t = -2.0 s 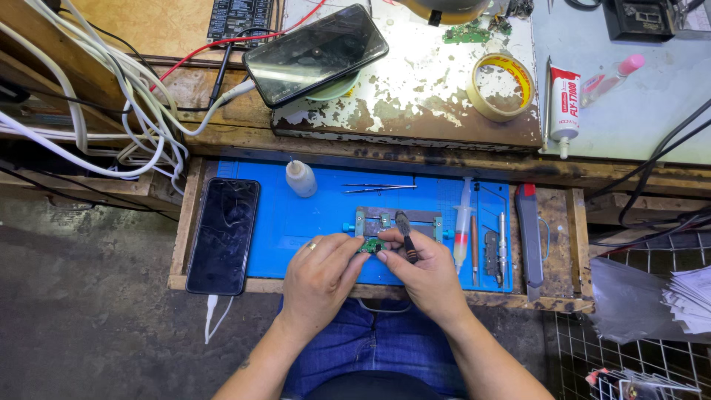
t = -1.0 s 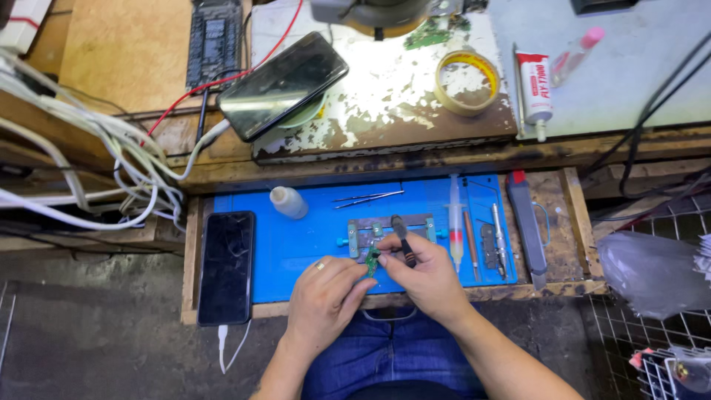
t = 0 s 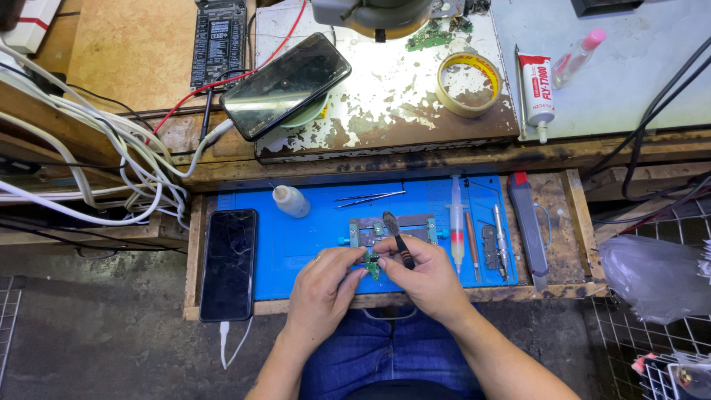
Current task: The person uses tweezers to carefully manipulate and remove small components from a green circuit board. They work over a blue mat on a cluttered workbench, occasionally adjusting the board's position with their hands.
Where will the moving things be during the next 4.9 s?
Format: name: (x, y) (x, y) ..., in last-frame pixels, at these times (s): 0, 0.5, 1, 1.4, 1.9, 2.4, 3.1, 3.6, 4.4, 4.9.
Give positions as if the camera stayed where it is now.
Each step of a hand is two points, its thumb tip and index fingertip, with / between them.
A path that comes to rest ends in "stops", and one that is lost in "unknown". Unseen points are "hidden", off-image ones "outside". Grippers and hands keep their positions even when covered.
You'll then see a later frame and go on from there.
small green circuit board: (372, 264) (372, 265) (371, 261) (368, 262) (367, 255) (363, 256) (361, 256) (361, 256) (347, 251) (342, 250)
black and orange toothbrush: (402, 247) (400, 247) (402, 244) (399, 245) (408, 249) (402, 249) (398, 246) (396, 247) (452, 239) (456, 236)
left hand: (365, 273)/(362, 251) (364, 273)/(360, 253) (373, 289)/(368, 244) (372, 285)/(365, 245) (354, 268)/(349, 260) (352, 272)/(347, 263) (349, 268)/(347, 253) (349, 268)/(346, 254) (335, 261)/(335, 247) (332, 262)/(329, 251)
right hand: (382, 262)/(376, 251) (380, 263)/(375, 251) (383, 261)/(376, 249) (380, 264)/(375, 249) (380, 263)/(377, 252) (378, 265)/(375, 255) (375, 265)/(375, 252) (375, 265)/(374, 252) (461, 261)/(459, 235) (465, 256)/(466, 236)

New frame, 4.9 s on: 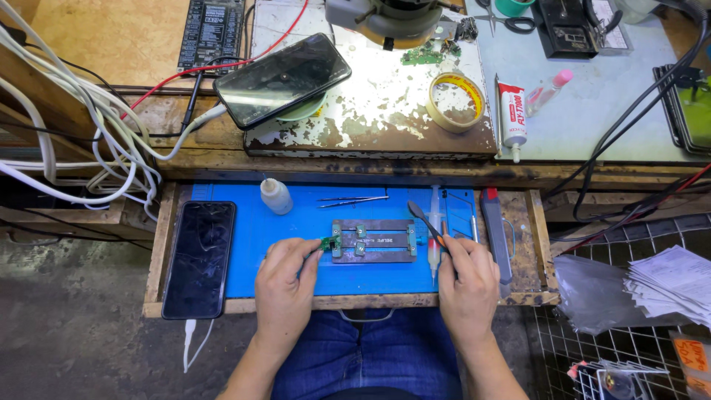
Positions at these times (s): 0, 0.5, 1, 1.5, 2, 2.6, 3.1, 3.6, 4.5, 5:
small green circuit board: (329, 243) (324, 242) (322, 239) (314, 242) (318, 242) (324, 241) (324, 239) (327, 241) stops
black and orange toothbrush: (438, 237) (441, 236) (420, 251) (410, 256) (394, 254) (400, 251) (420, 234) (441, 224) (418, 246) (418, 246)
left hand: (319, 255)/(316, 243) (314, 252)/(311, 241) (313, 251)/(310, 238) (307, 254)/(301, 242) (310, 256)/(305, 242) (316, 255)/(312, 241) (317, 253)/(314, 238) stops
right hand: (445, 256)/(447, 237) (449, 256)/(451, 238) (438, 266)/(436, 250) (432, 271)/(427, 255) (421, 276)/(409, 253) (425, 273)/(412, 250) (437, 267)/(433, 242) (444, 256)/(448, 234) (436, 249)/(442, 233) (431, 250)/(442, 227)

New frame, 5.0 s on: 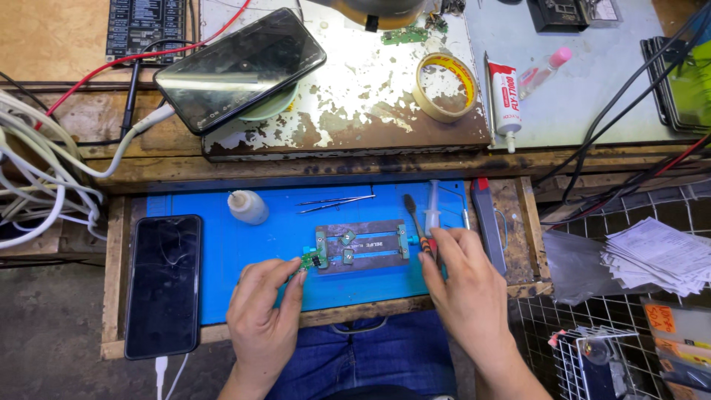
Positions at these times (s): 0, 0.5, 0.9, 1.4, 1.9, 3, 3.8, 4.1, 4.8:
small green circuit board: (310, 260) (309, 259) (317, 262) (318, 263) (318, 264) (284, 321) (279, 303) (282, 293) (282, 292)
metal tweezers: (337, 202) (338, 202) (433, 211) (422, 211) (418, 213) (306, 272) (312, 278) stops
left hand: (303, 275)/(296, 262) (302, 276)/(296, 261) (309, 277)/(302, 263) (309, 278)/(302, 264) (310, 279)/(303, 266) (277, 336)/(267, 325) (270, 322)/(265, 301) (270, 317)/(270, 289) (273, 307)/(267, 289)
right hand: (423, 258)/(433, 232) (356, 211)/(360, 211) (446, 228)/(445, 212) (424, 218)/(427, 212) (419, 217)/(422, 212) (315, 288)/(313, 273) (321, 292)/(316, 277) (321, 290)/(317, 276) (327, 287)/(322, 276)

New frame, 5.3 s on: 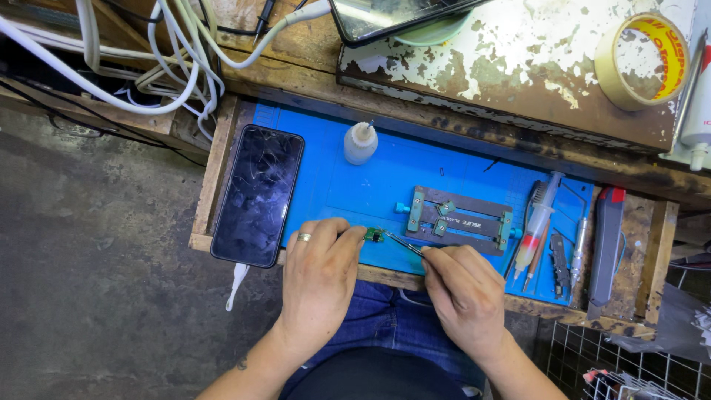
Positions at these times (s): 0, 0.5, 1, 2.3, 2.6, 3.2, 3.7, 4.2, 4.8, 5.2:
metal tweezers: (412, 248) (416, 251) (407, 235) stops
right hand: (426, 262)/(427, 248) (428, 264)/(429, 250) (417, 249)/(418, 235) stops

